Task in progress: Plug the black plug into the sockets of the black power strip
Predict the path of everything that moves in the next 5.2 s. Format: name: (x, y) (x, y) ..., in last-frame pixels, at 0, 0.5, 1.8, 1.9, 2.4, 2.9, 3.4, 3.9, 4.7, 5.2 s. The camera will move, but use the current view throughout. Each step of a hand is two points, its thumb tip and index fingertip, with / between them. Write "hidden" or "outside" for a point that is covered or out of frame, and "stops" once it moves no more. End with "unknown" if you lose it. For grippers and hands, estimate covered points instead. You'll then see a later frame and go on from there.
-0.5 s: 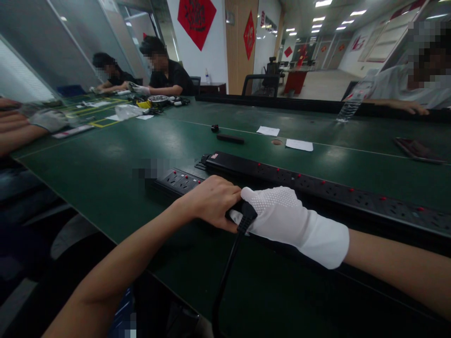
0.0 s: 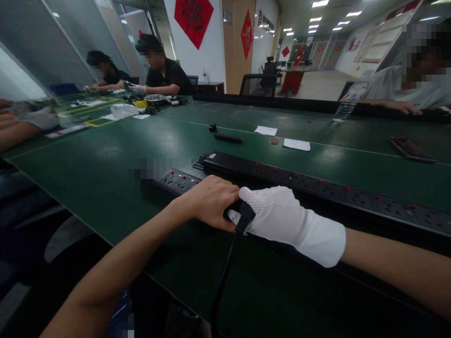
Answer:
black plug with cable: (246, 213) (247, 214) (246, 214) (246, 213) (247, 215) (245, 217) (254, 207) (243, 205) (228, 201) (226, 204)
left hand: (239, 224)/(232, 205) (238, 222)/(232, 206) (238, 224)/(234, 205) (238, 224)/(234, 205) (240, 226)/(235, 205) (238, 226)/(239, 205) (226, 212)/(241, 193) (228, 183)/(216, 188) (225, 185)/(220, 189) (223, 186)/(218, 192)
right hand: (235, 214)/(241, 202) (236, 215)/(240, 199) (234, 218)/(241, 200) (235, 218)/(241, 199) (235, 217)/(241, 200) (235, 209)/(244, 202) (240, 200)/(252, 199) unknown

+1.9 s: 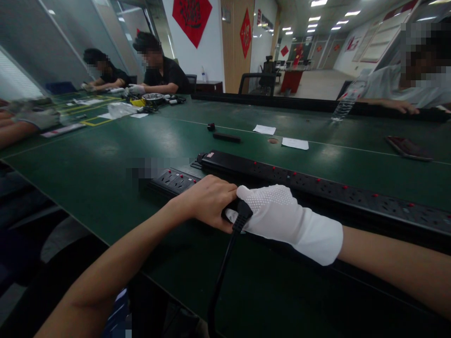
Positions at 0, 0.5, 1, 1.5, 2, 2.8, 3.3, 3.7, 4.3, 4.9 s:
black plug with cable: (243, 212) (244, 214) (242, 217) (251, 207) (240, 204) (225, 201) stops
left hand: (236, 224)/(232, 204) (237, 225)/(232, 205) (236, 225)/(236, 204) (223, 211)/(239, 193) (225, 182)/(213, 188) (222, 185)/(218, 189) (221, 186)/(216, 192) (220, 186)/(217, 193) (221, 187)/(216, 193) (226, 187)/(218, 194)
right hand: (232, 217)/(238, 199) (232, 217)/(239, 200) (232, 209)/(241, 201) (237, 200)/(249, 198) unknown

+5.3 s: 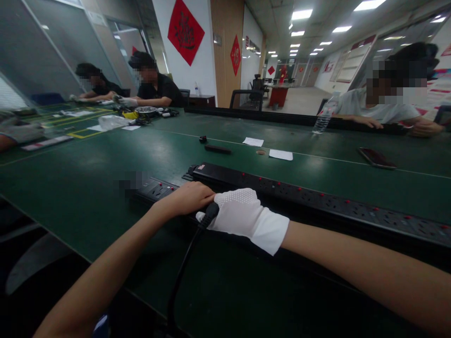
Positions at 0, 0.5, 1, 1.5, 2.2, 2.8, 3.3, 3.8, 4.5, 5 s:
black plug with cable: (211, 211) (212, 213) (211, 212) (213, 212) (213, 212) (214, 212) (212, 213) (211, 212) (218, 209) (197, 165)
left hand: (216, 197)/(208, 204) (215, 197)/(210, 204) (216, 197)/(209, 204) (216, 197)/(209, 204) (217, 197)/(209, 204) (215, 197)/(209, 204) (215, 197)/(210, 204) (213, 197)/(207, 204) (214, 196)/(207, 202) (209, 187)/(203, 189)
right hand: (203, 214)/(216, 211) (204, 215)/(217, 208) (203, 213)/(217, 208) (204, 213)/(218, 208) (203, 212)/(216, 208) (204, 213)/(218, 207) (203, 212)/(218, 207) (203, 215)/(215, 203) (200, 207)/(213, 204) (190, 166)/(200, 178)

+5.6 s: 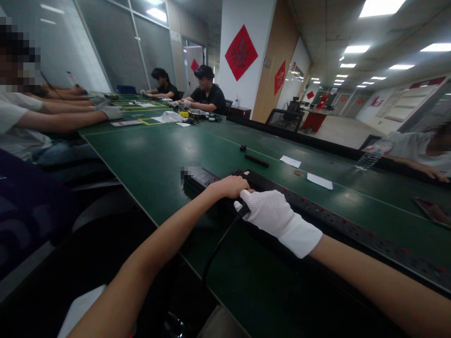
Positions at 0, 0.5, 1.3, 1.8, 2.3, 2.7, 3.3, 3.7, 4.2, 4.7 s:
left hand: (251, 196)/(246, 193) (255, 193)/(246, 196) (251, 192)/(243, 197) (252, 192)/(244, 197) (252, 192)/(244, 197) (251, 194)/(245, 198) (250, 193)/(245, 198) (248, 196)/(244, 197) (251, 197)/(246, 195) (239, 183)/(233, 183)

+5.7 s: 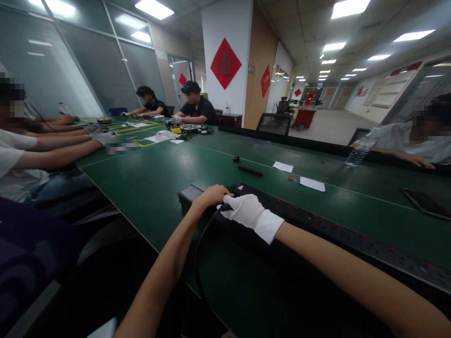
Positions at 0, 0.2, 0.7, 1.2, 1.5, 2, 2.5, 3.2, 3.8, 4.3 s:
black plug with cable: (225, 207) (225, 220) (227, 216) (229, 215) (227, 215) (226, 216) stops
right hand: (223, 208)/(227, 203) (224, 216)/(226, 211) stops

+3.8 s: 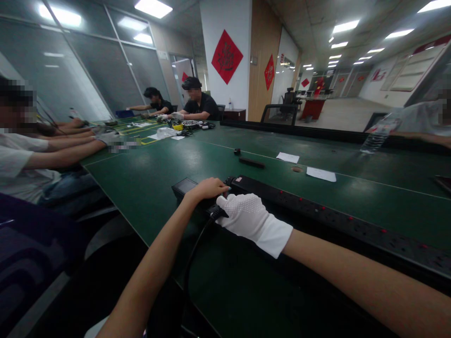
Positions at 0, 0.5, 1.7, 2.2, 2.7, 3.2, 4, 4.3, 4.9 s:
black plug with cable: (218, 212) (218, 213) (217, 212) (216, 214) (221, 211) (211, 190) (207, 201) stops
left hand: (229, 190)/(222, 192) (228, 191)/(223, 191) (227, 191)/(224, 189) (227, 191)/(225, 189) (220, 186)/(219, 184) (219, 187)/(218, 184) stops
right hand: (217, 214)/(220, 203) (219, 211)/(221, 201) (218, 215)/(212, 203) (218, 214)/(214, 202) (216, 210)/(220, 203) (206, 195)/(214, 186) (205, 198)/(209, 194) (204, 202)/(208, 193) (204, 202)/(206, 196)

